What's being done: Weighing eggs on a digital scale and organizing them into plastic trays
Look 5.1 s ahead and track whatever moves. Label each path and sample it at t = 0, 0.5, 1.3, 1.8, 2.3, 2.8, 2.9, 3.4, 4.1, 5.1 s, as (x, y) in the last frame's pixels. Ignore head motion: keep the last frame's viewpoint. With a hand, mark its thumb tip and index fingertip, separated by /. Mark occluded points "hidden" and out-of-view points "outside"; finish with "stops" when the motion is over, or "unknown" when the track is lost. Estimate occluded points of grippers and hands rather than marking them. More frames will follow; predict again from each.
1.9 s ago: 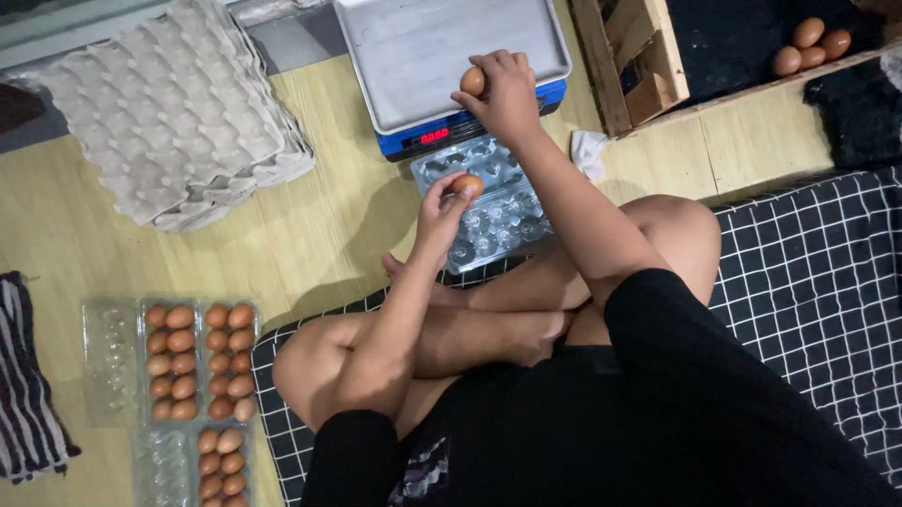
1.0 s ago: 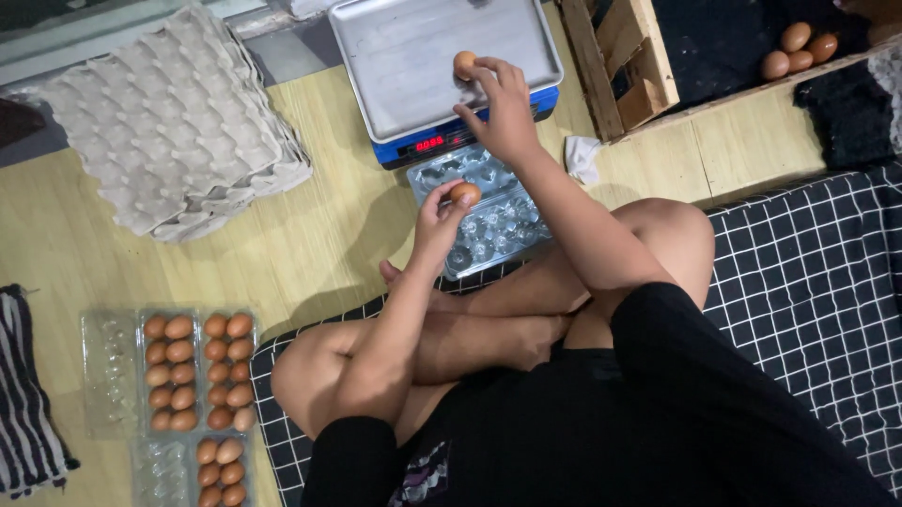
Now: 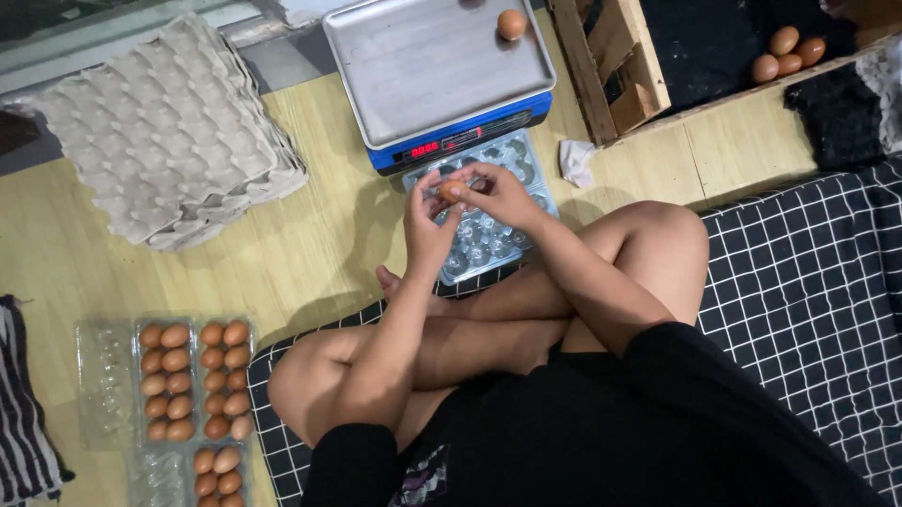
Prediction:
brown egg: (452, 190) (466, 109) (459, 98) (460, 91) (454, 8) stops
brown egg: (784, 41) (784, 41) (784, 41) (784, 41) hidden hidden hidden hidden hidden (767, 26)
brown egg: (764, 68) (764, 68) (764, 68) (764, 68) hidden hidden hidden hidden hidden (730, 74)
brown egg: (789, 63) (789, 63) (789, 63) (789, 63) hidden hidden hidden hidden hidden (721, 106)
left hand: (463, 206)/(435, 170) (464, 203)/(447, 176) (466, 205)/(454, 179) (467, 205)/(454, 179) (473, 206)/(462, 179) (478, 211)/(473, 194) (482, 221)/(479, 206) (475, 226)/(478, 213) (495, 211)/(498, 202) (493, 219)/(495, 208)
right hand: (452, 192)/(450, 176) (461, 118)/(466, 99) (454, 107)/(453, 85) (458, 110)/(458, 84) (617, 55)/(622, 41) (771, 53)/(781, 76) (773, 58)/(776, 51) (738, 68)/(780, 16) (746, 36)/(782, 17) (770, 36)/(773, 20)

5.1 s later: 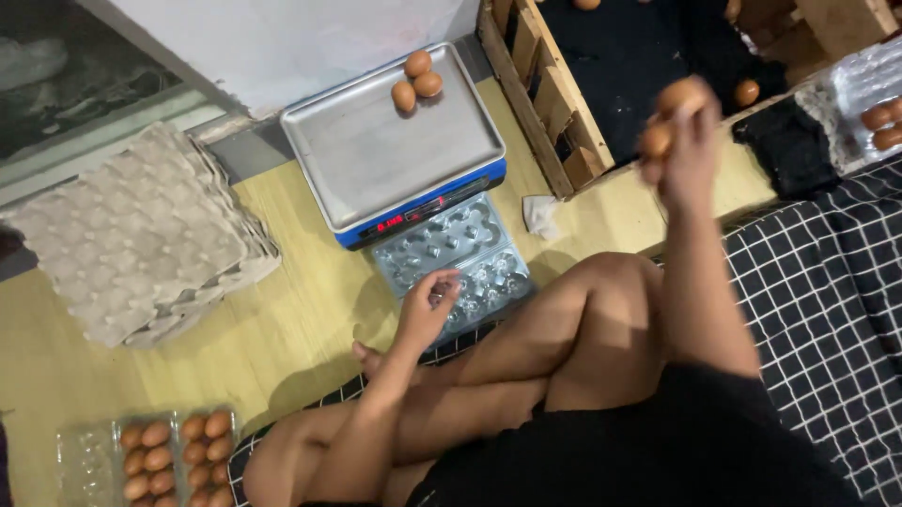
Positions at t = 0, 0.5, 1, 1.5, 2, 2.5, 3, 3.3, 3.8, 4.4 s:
brown egg: (679, 97) (402, 295) (425, 198) (429, 177) (405, 110) stops
brown egg: (655, 139) (517, 221) (414, 281) (424, 280) (432, 277) (415, 273) (435, 179) (433, 173) (377, 118) (377, 118)
brown egg: (651, 169) (518, 251) (426, 308) (431, 309) (432, 310) (420, 307) (427, 303) (428, 303) (429, 299) (412, 282)
left hand: (457, 287)/(460, 275) (402, 286)/(431, 280) (394, 262)/(423, 270) (411, 268)/(430, 266) (420, 268)/(424, 266) (398, 265)/(406, 268) (407, 268)/(422, 265) (413, 269)/(425, 266) (417, 269)/(422, 265) (374, 265)/(391, 255)
right hand: (686, 104)/(687, 88) (397, 313)/(395, 279) (410, 218)/(421, 184) (422, 199)/(423, 165) (423, 249)/(420, 223) (404, 293)/(400, 259) (420, 199)/(432, 171) (415, 190)/(432, 167) (413, 206)/(439, 172) (401, 311)/(396, 280)

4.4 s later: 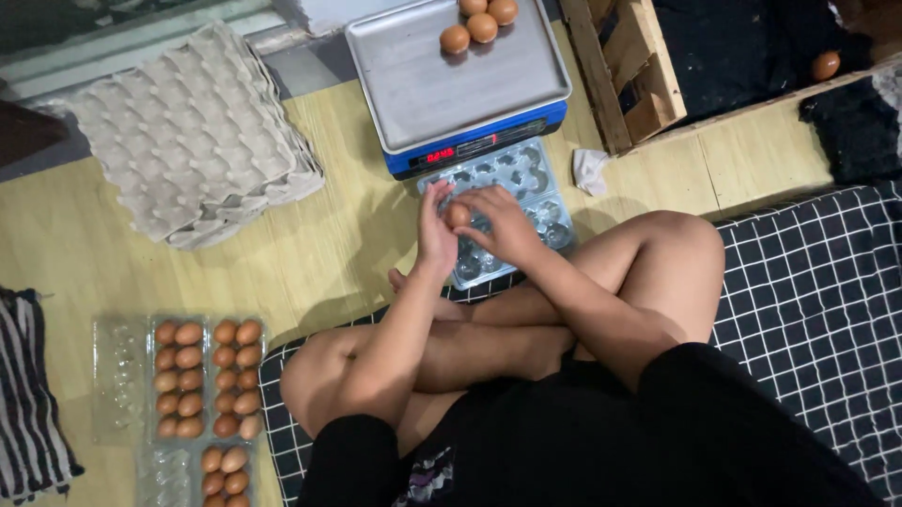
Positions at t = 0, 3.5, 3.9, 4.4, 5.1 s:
brown egg: (458, 214) (496, 46) stops
pale brown egg: hidden outside outside (723, 45) (678, 28)
brown egg: hidden hidden (664, 35) (664, 35) (654, 51)
left hand: (428, 186)/(443, 181) (580, 299)/(576, 247) (580, 320)/(581, 255) (582, 331)/(589, 259) (585, 322)/(582, 259)
right hand: (453, 232)/(452, 200) outside outside (703, 47)/(722, 30) (656, 42)/(674, 22)

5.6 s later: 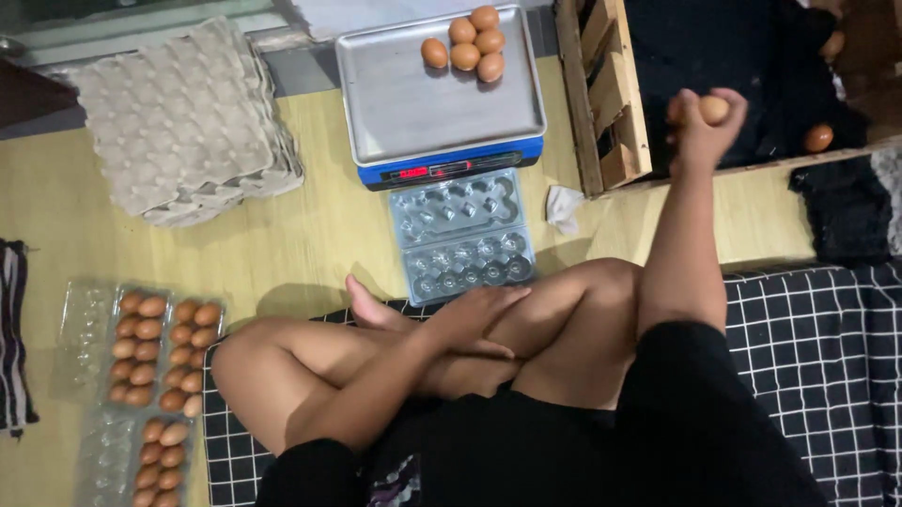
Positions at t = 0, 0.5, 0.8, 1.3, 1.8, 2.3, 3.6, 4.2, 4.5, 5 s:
pale brown egg: (712, 108) (473, 265) (391, 287) (432, 173) (448, 155) (419, 155) stops
brown egg: (678, 110) (479, 242) (434, 246) (442, 243) (440, 242) (445, 243) (460, 157) (445, 144) (433, 109) (411, 46)
brown egg: hidden (504, 243) hidden hidden hidden hidden hidden hidden (459, 249) (449, 241)
left hand: (513, 358)/(528, 290) (431, 239)/(464, 224) (417, 230)/(436, 232) (417, 223)/(444, 230) (423, 222)/(442, 230) (435, 225)/(445, 232) (451, 231)/(454, 236) (447, 232)/(450, 233) (447, 230)/(450, 231) (429, 228)/(445, 229)
right hand: (687, 91)/(716, 93) (461, 241)/(488, 214) (411, 265)/(423, 236) (477, 146)/(479, 118) (474, 144)/(486, 116) (515, 187)/(510, 197) (433, 168)/(446, 143) (429, 151)/(426, 135) (421, 153)/(425, 133) (427, 198)/(424, 178)

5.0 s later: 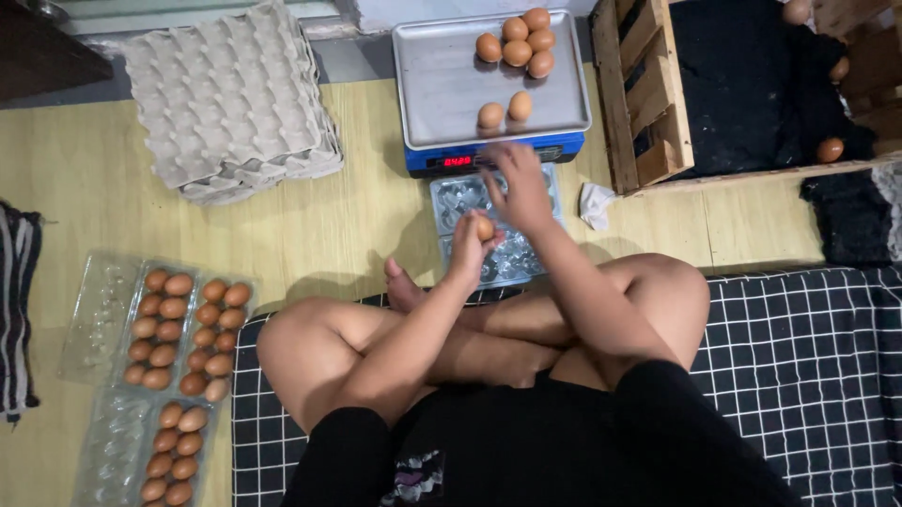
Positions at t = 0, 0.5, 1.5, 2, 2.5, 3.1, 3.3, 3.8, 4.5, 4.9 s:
brown egg: (482, 227) (474, 217) (539, 115) (537, 91) stops
light brown egg: (796, 11) (796, 11) (796, 11) (796, 11) (796, 11) outside outside (693, 54) (493, 127) (490, 85)
left hand: (471, 209)/(484, 212) (451, 203)/(459, 205) (495, 213)/(500, 212) (580, 335)/(585, 275) (574, 317)/(578, 264) (571, 294)/(572, 252) (567, 310)/(569, 260) (585, 357)/(597, 292) (431, 277)/(427, 259) (458, 304)/(459, 286)
right hand: (481, 173)/(482, 153) (464, 232)/(459, 201) (527, 124)/(541, 98) (705, 114)/(700, 110) (780, 39)/(803, 12) unknown

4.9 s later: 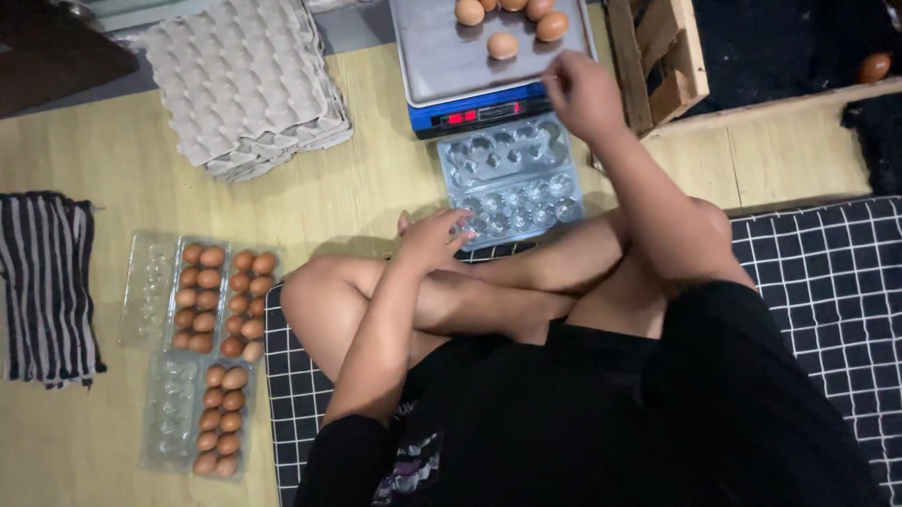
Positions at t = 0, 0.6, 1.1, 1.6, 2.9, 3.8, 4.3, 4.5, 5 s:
pale brown egg: (469, 11) (469, 11) (460, 15) (451, 18) (458, 188) (469, 207) (464, 200) (472, 207) (475, 210)
crumpled white tissue: (597, 140) (581, 143) (580, 144) (591, 134) (516, 168) (485, 190) (481, 197) (488, 196) (489, 196)
left hand: (473, 233)/(473, 219) (508, 114)/(506, 105) (458, 33)/outside (458, 35)/(457, 4) (457, 184)/(451, 174) (490, 207)/(477, 188) (474, 193)/(467, 187) (491, 203)/(480, 191) (494, 205)/(485, 197)
right hand: (549, 81)/(553, 73) (583, 158)/(589, 135) (595, 147)/(600, 136) (592, 144)/(606, 134) (520, 165)/(516, 165) (489, 193)/(477, 173) (487, 198)/(478, 184) (491, 194)/(481, 177) (490, 199)/(488, 185)

